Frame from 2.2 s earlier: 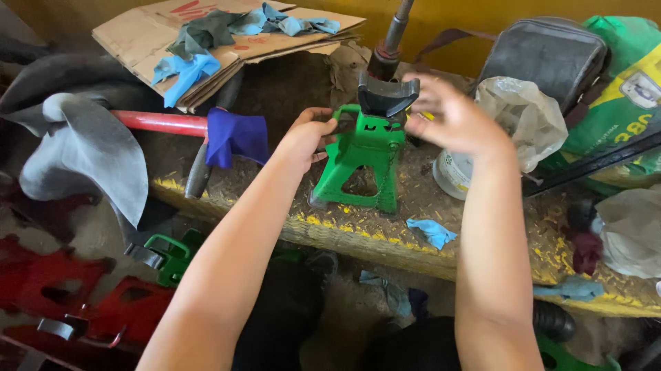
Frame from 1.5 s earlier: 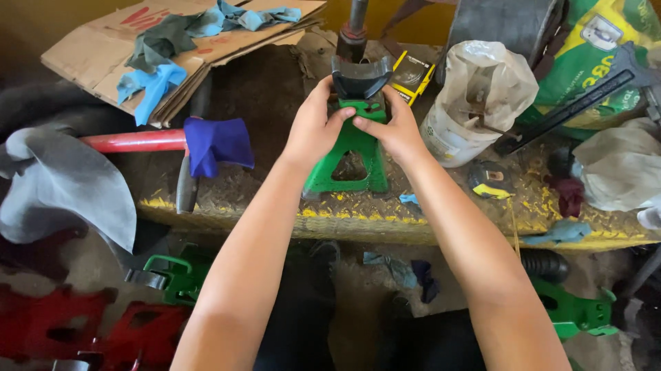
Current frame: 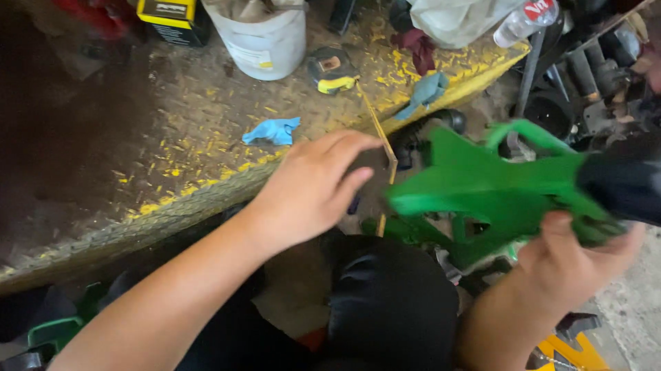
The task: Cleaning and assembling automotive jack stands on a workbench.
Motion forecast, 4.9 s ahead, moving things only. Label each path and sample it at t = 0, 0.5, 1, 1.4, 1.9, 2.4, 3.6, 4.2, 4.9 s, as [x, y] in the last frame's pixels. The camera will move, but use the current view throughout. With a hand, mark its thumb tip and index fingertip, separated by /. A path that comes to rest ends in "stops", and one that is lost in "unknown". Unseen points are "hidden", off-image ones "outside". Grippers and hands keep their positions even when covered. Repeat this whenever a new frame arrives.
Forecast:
green jack stand with black saddle: [516, 191] [488, 177] [438, 158] [397, 157] [378, 166] [371, 169] [373, 176] stops
left hand: [367, 176]/[374, 145] [302, 218]/[308, 199] [300, 215]/[305, 196] [291, 218]/[297, 199] [282, 221]/[286, 201] [282, 223]/[286, 202] [284, 229]/[290, 203] [284, 237]/[285, 213] [303, 145]/[335, 149]
right hand: [556, 206]/[621, 182] [502, 175]/[549, 163] [442, 157]/[473, 149] [402, 158]/[427, 158] [396, 165]/[417, 160] [384, 169]/[405, 159] [398, 209]/[398, 202] [452, 211]/[437, 217] [418, 39]/[403, 30]

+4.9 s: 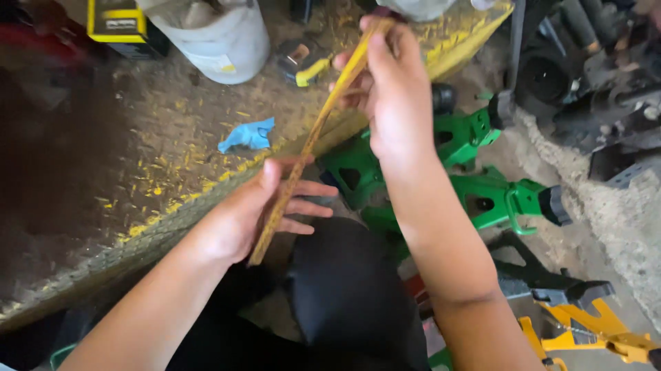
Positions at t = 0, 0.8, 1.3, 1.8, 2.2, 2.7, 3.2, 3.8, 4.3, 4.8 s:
black and yellow tape measure: [304, 62] [296, 72] [304, 64] [349, 49] [392, 56] [376, 42] [371, 39] [368, 26] [362, 20] [347, 29]
left hand: [272, 163]/[312, 158] [260, 189]/[256, 181] [246, 193]/[248, 188] [240, 159]/[249, 158] [315, 108]/[323, 99] [309, 65]/[304, 62] [313, 70]/[307, 64] [336, 91]/[331, 59] [306, 153]/[314, 137] [290, 115]/[295, 99]
right hand: [380, 34]/[366, 25] [389, 81]/[400, 62] [306, 93]/[323, 34] [352, 61]/[386, 29] [390, 54]/[414, 43] [365, 44]/[397, 37] [359, 37]/[395, 31] [351, 30]/[391, 23] [362, 27]/[379, 14] [397, 39]/[400, 44]

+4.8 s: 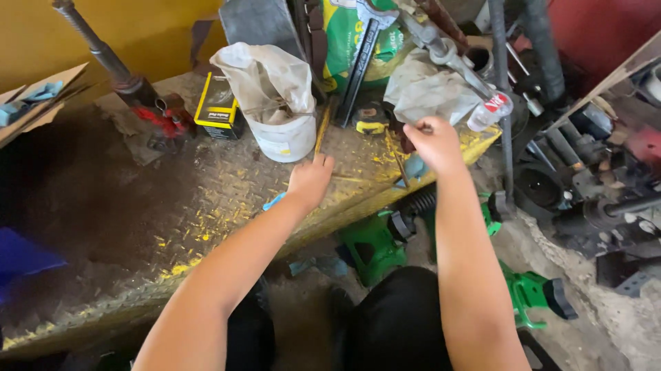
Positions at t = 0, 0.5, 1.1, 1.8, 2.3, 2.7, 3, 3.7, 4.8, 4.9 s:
green jack stand with black saddle: [374, 245] [374, 245] [381, 231] stops
green jack stand base: hidden [403, 276] [403, 276] [403, 276] [403, 276] [403, 276] [403, 276] [413, 281] [423, 270] [420, 268]
left hand: [320, 178]/[325, 165] [307, 246]/[299, 235] [257, 277]/[263, 241] [236, 273]/[240, 249] [238, 275]/[243, 250] [237, 275]/[240, 250] [239, 276]/[241, 249] [238, 271]/[243, 245] [221, 275]/[224, 251] [222, 275]/[226, 251]
right hand: [407, 129]/[411, 133] [435, 263]/[442, 275] [386, 235]/[403, 226] [382, 232]/[400, 224] [379, 231]/[397, 220] [401, 253]/[428, 231] [427, 308]/[448, 286] [416, 308]/[436, 297] [419, 306]/[435, 289] [420, 310]/[435, 290]

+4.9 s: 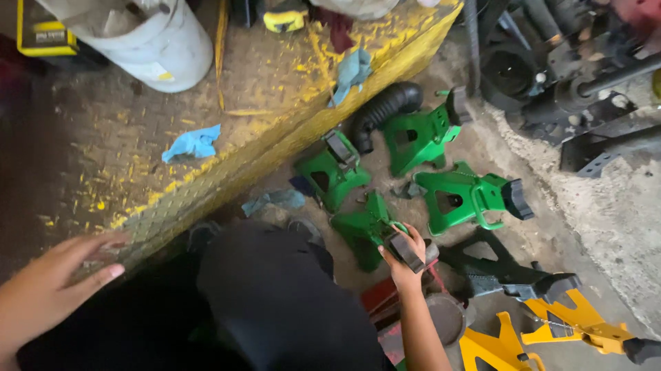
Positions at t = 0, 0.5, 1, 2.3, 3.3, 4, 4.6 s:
green jack stand base: [365, 229] [366, 230] [393, 247] outside [22, 218] [21, 172] [42, 156]
black ratchet bar with grey saddle: [404, 250] [411, 252] [455, 260] outside outside outside outside
left hand: [124, 268]/[127, 234] [131, 260]/[126, 231] [118, 276]/[126, 235] outside outside outside outside
right hand: [380, 250]/[394, 228] [387, 248]/[411, 226] [420, 260]/[447, 219] outside outside outside outside

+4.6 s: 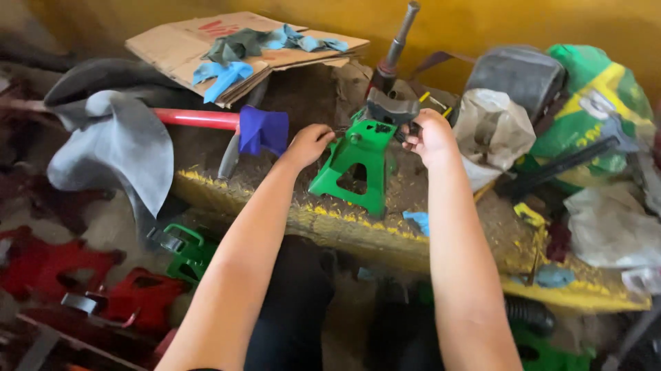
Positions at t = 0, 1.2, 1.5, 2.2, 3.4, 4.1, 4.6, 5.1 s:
green jack stand base: [355, 165] [355, 175] [359, 179] [356, 178] [350, 174] [351, 168] stops
black ratchet bar with grey saddle: [390, 109] [381, 111] [394, 119] [380, 108] [387, 76] [390, 86] [387, 79] [385, 73]
left hand: [332, 138]/[332, 140] [368, 126]/[347, 75] [377, 141]/[394, 105] [379, 107]/[385, 86] [385, 51]/[398, 18] [393, 60]/[405, 31] unknown
right hand: [415, 117]/[412, 119] [413, 101]/[397, 107] [413, 100]/[400, 111] [407, 105]/[394, 115] [383, 141]/[382, 144] [397, 93]/[402, 70] [405, 88]/[409, 66] [390, 79]/[400, 65]

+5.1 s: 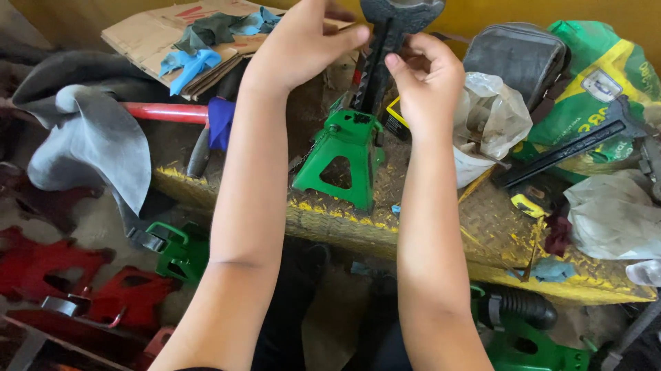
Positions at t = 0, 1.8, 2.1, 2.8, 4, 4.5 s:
black ratchet bar with grey saddle: [382, 49] [334, 49] [354, 91] [398, 186] [429, 176] [470, 176]
small light blue rag: [396, 208] [396, 208] [396, 208] [396, 208] [432, 212] [495, 183]
right hand: [389, 57]/[401, 40] [341, 78]/[353, 53] [342, 136]/[346, 99] [566, 155]/[468, 155] [438, 214]/[438, 205] [516, 178]/[509, 162]

